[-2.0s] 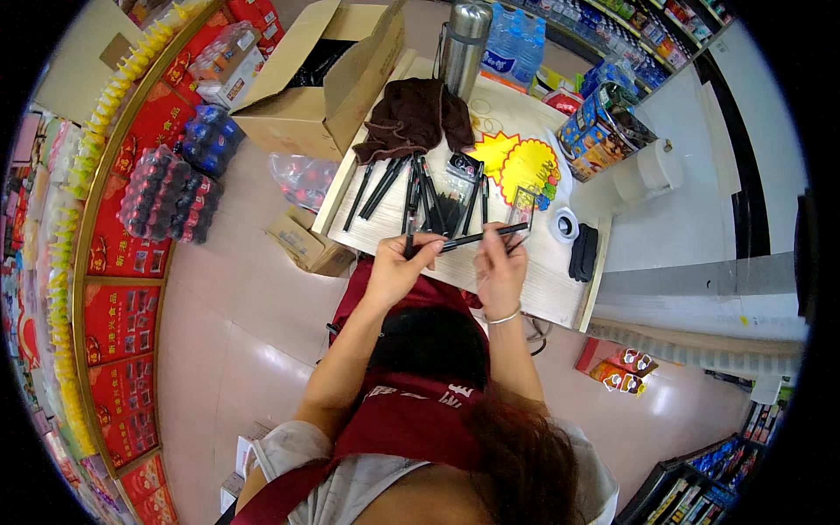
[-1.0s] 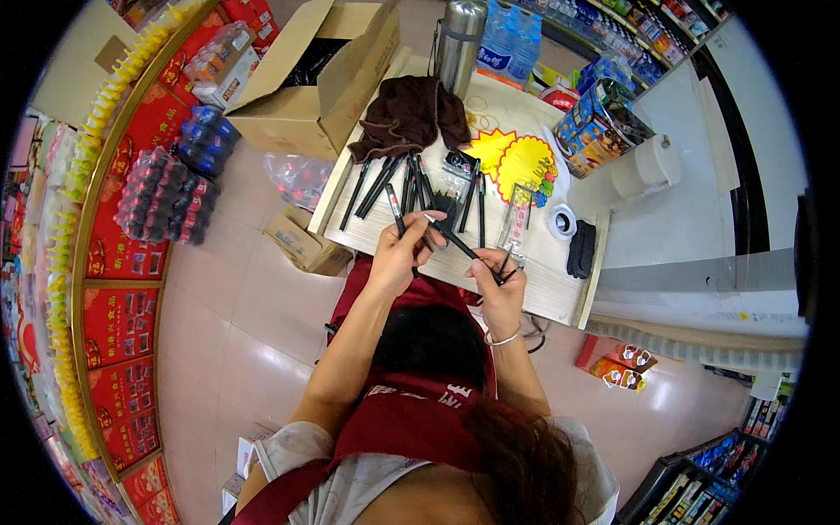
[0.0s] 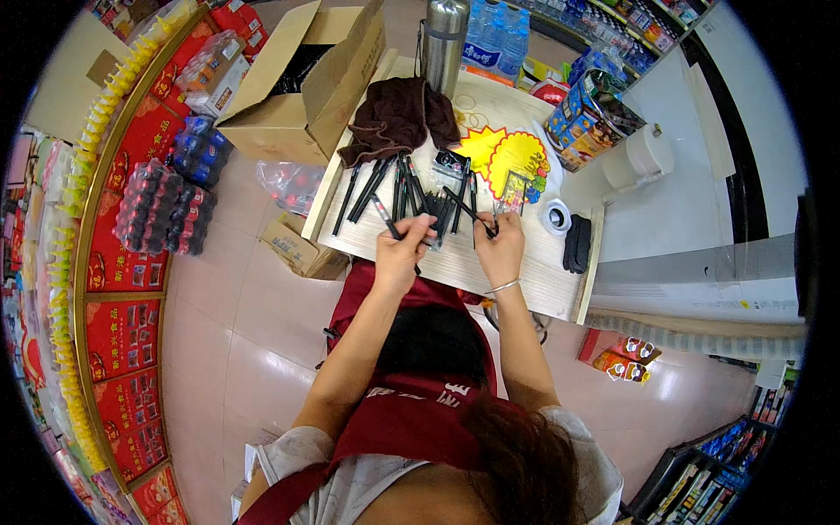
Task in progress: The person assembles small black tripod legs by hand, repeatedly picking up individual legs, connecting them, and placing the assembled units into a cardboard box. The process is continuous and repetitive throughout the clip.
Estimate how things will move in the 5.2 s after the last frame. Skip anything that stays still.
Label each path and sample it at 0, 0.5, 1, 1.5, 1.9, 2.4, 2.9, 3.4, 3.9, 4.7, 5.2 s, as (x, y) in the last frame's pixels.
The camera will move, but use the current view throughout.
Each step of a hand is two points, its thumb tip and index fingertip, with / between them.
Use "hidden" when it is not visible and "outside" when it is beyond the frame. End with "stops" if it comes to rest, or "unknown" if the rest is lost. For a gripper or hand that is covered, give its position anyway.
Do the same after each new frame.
black pen barrel: (470, 211) (447, 220) stops
black capped pen: (392, 230) (402, 236) (405, 239) (401, 231) (396, 231) (375, 239) (387, 233) (392, 239) (376, 246) (398, 244) (399, 243)
thin pen refill: hidden hidden hidden hidden hidden (523, 250) (531, 259) (513, 263) (519, 256) (500, 263) (492, 266)
thin pen refill: hidden hidden (455, 253) (456, 254) (458, 240) (495, 232) (505, 243) (481, 246) (490, 252) (468, 263) (459, 267)
left hand: (424, 217)/(432, 221) (425, 218)/(437, 223) (430, 223)/(442, 228) (443, 236)/(445, 238) (417, 217)/(438, 222) (391, 232)/(400, 223) (399, 216)/(415, 215) (406, 226)/(423, 219) (386, 232)/(396, 225) (404, 218)/(430, 221) (397, 215)/(426, 219)
right hand: (476, 225)/(485, 220) (470, 249)/(468, 221) (455, 261)/(453, 248) (454, 259)/(455, 258) (461, 253)/(459, 252) (493, 242)/(489, 240) (507, 246)/(501, 245) (486, 254)/(480, 252) (490, 249)/(489, 246) (466, 259)/(464, 256) (457, 265)/(456, 263)

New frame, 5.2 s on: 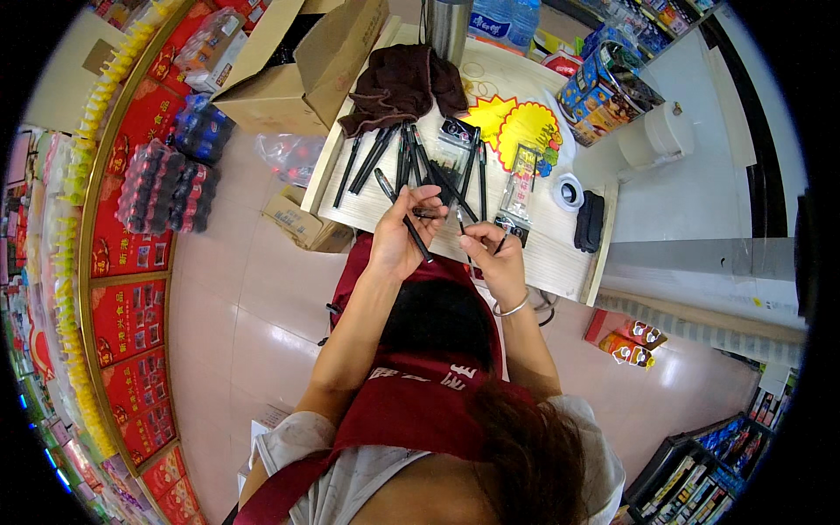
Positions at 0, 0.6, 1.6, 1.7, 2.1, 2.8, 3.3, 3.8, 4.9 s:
black pen barrel: (455, 194) (455, 194) (468, 207) (471, 213) (460, 213) (443, 218) (441, 224) (439, 223) (451, 213)
black capped pen: (403, 215) (388, 201) (328, 204) (327, 204) (323, 204) (370, 215) (367, 214) (368, 212) (387, 203)
thin pen refill: (501, 241) (554, 241) (391, 181) (390, 179) (387, 180) hidden hidden hidden hidden
thin pen refill: (466, 241) (526, 224) hidden hidden hidden hidden hidden hidden hidden
left hand: (402, 186)/(432, 190) (414, 188)/(425, 198) (333, 171)/(341, 167) (329, 169)/(335, 167) (324, 168)/(332, 166) (398, 191)/(411, 193) (395, 190)/(408, 193) (402, 190)/(413, 194) (401, 182)/(426, 181)
right hand: (464, 240)/(464, 237) (525, 224)/(523, 221) (475, 215)/(479, 209) (478, 222)/(482, 215) (475, 228)/(480, 220) (469, 233)/(471, 227) (461, 244)/(463, 245) (469, 235)/(461, 245) (473, 222)/(463, 244)

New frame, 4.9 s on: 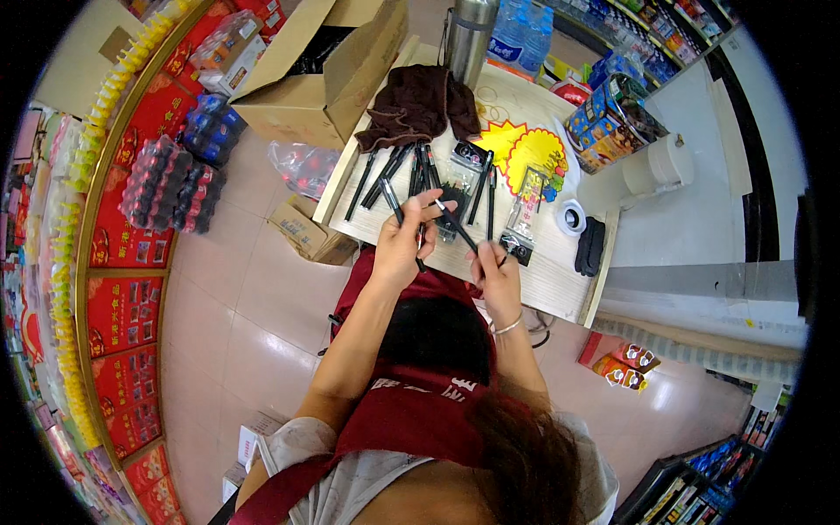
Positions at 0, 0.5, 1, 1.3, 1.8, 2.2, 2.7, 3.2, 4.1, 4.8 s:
black pen barrel: (462, 232) (479, 201) (466, 214) (466, 214) (466, 214) (466, 214) (466, 214) (483, 217) (448, 246) (460, 215)
black capped pen: (400, 219) (401, 228) (426, 224) (439, 238) (434, 249) (455, 247) (454, 249) (491, 213) (457, 245) (467, 216)
pen cap: hidden hidden hidden (418, 234) (413, 240) (403, 217) (416, 227) (411, 227) hidden hidden
left hand: (416, 199)/(439, 200) (404, 205)/(425, 202) (425, 206)/(453, 209) (408, 200)/(430, 203) (390, 200)/(406, 205) (376, 192)/(389, 194) (390, 199)/(411, 193) (388, 196)/(409, 190) (421, 196)/(440, 201) (439, 194)/(452, 190)
right hand: (481, 243)/(469, 263) (483, 212)/(493, 206) (446, 248)/(444, 252) (451, 254)/(444, 270) (443, 269)/(448, 271) (464, 268)/(462, 266) (461, 269)/(460, 265) (481, 231)/(493, 235) (459, 267)/(467, 271) (480, 228)/(474, 237)

